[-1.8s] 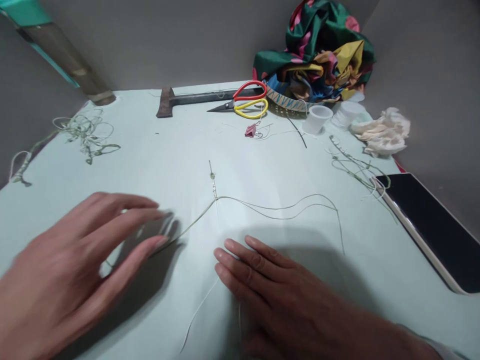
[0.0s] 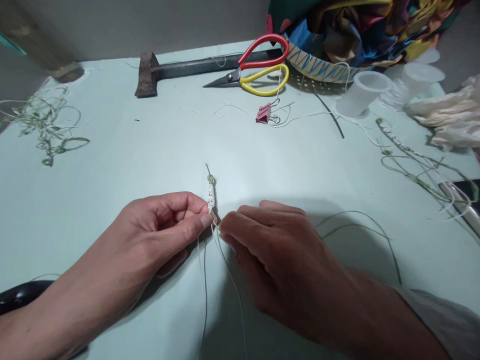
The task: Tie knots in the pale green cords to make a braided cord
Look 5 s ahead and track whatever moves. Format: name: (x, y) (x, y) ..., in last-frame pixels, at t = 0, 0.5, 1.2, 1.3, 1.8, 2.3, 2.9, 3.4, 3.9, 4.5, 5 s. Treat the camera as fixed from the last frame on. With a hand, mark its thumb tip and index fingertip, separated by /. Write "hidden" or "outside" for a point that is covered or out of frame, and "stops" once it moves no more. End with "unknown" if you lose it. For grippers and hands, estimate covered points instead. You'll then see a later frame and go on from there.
pale green and white braided cord: (211, 210) (210, 211) (211, 211) (211, 211) (211, 209) (208, 209) (206, 209) (205, 209) (206, 212) (199, 228) (197, 221)
left hand: (220, 221)/(202, 233) (213, 210)/(191, 235) (218, 213)/(196, 234) (217, 214)/(197, 234) (214, 213)/(202, 235) (208, 211)/(199, 237) (204, 217)/(198, 239) (190, 204)/(199, 224) (196, 232)/(200, 237) (209, 242)/(206, 262) (203, 224)/(194, 251)
right hand: (243, 231)/(247, 273) (254, 230)/(255, 266) (244, 216)/(228, 242) (245, 216)/(227, 230) (236, 230)/(227, 250) (226, 246)/(212, 257) (223, 252)/(215, 285) unknown

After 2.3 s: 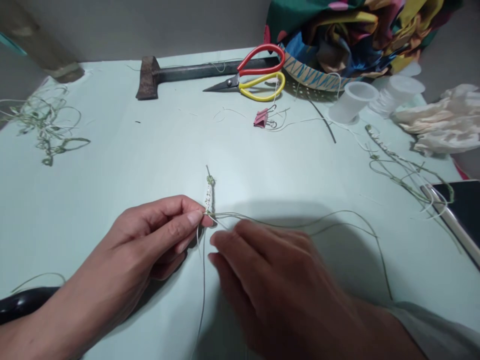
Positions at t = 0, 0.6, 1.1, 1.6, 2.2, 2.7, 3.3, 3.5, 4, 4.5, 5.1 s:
pale green and white braided cord: (209, 209) (207, 209) (205, 210) (207, 211) (200, 226) (198, 220) (200, 220) (200, 220) (203, 216) (205, 212) (204, 212)
left hand: (209, 211)/(199, 235) (204, 216)/(198, 238) (191, 204)/(199, 224) (197, 230)/(199, 236) (209, 240)/(207, 259) (203, 223)/(194, 249) (206, 218)/(200, 222) (200, 216)/(192, 236) (197, 221)/(189, 249) (192, 231)/(188, 251) (188, 228)/(194, 226)
right hand: (225, 244)/(212, 254) (222, 249)/(214, 281) unknown

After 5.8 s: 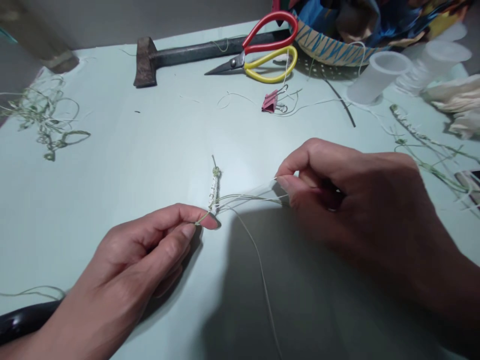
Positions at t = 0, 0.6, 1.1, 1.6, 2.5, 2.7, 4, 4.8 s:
pale green and white braided cord: (212, 205) (203, 204) (205, 204) (199, 205) (209, 205) (210, 203) (206, 204) (211, 205)
left hand: (201, 223)/(208, 226) (194, 225)/(198, 235) (192, 228)/(201, 241) (192, 230)/(187, 260) (200, 230)/(174, 271) (201, 226)/(188, 258) (195, 236)/(188, 259) (183, 239)/(178, 257)
right hand: (303, 183)/(295, 200) (270, 298)/(254, 339) (242, 288)/(226, 316) (205, 274)/(174, 241) (221, 218)/(214, 245) (214, 211)/(202, 232) (270, 260)/(271, 290) (296, 206)/(303, 231)

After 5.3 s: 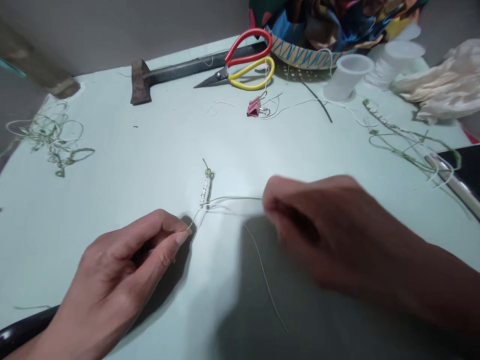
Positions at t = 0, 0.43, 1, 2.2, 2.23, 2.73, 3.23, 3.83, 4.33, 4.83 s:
pale green and white braided cord: (203, 203) (212, 205) (208, 202) (206, 203) (206, 203) (207, 204) (209, 203) (212, 203) (205, 213) (209, 223)
left hand: (188, 228)/(185, 247) (194, 218)/(197, 215) (216, 205)/(204, 224) (197, 209)/(197, 222) (196, 210)/(196, 222) (205, 211)/(202, 219) (208, 210)/(209, 213) (211, 213)/(205, 230) (182, 282)/(165, 301) (96, 294)/(127, 270)
right hand: (282, 222)/(287, 234) (261, 308)/(240, 330) (217, 334)/(219, 336) (222, 231)/(224, 230) (222, 233)/(224, 231) (225, 228)/(227, 228) (226, 228)/(223, 229) (229, 213)/(225, 223) (231, 229)/(242, 251) (239, 237)/(242, 256)

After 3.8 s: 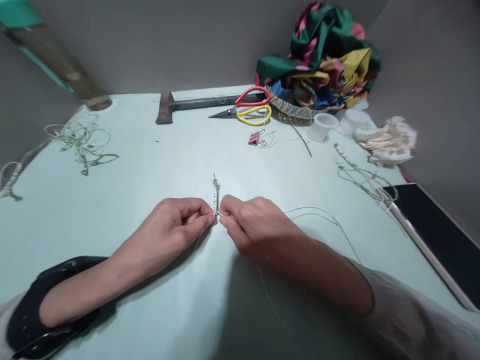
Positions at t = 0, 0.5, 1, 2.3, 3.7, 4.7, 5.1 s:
pale green and white braided cord: (216, 209) (212, 214) (216, 222) (219, 202) (216, 206) stops
left hand: (216, 216)/(207, 232) (186, 272)/(167, 292) (120, 270)/(143, 256) (230, 206)/(216, 222) (231, 209)/(211, 226) (240, 212)/(212, 224) (235, 216)/(212, 225)
right hand: (229, 219)/(225, 227) (231, 229)/(239, 248) (238, 236)/(239, 251) (246, 230)/(256, 255) (239, 271)/(231, 298) (233, 204)/(225, 208) (229, 212)/(221, 221)

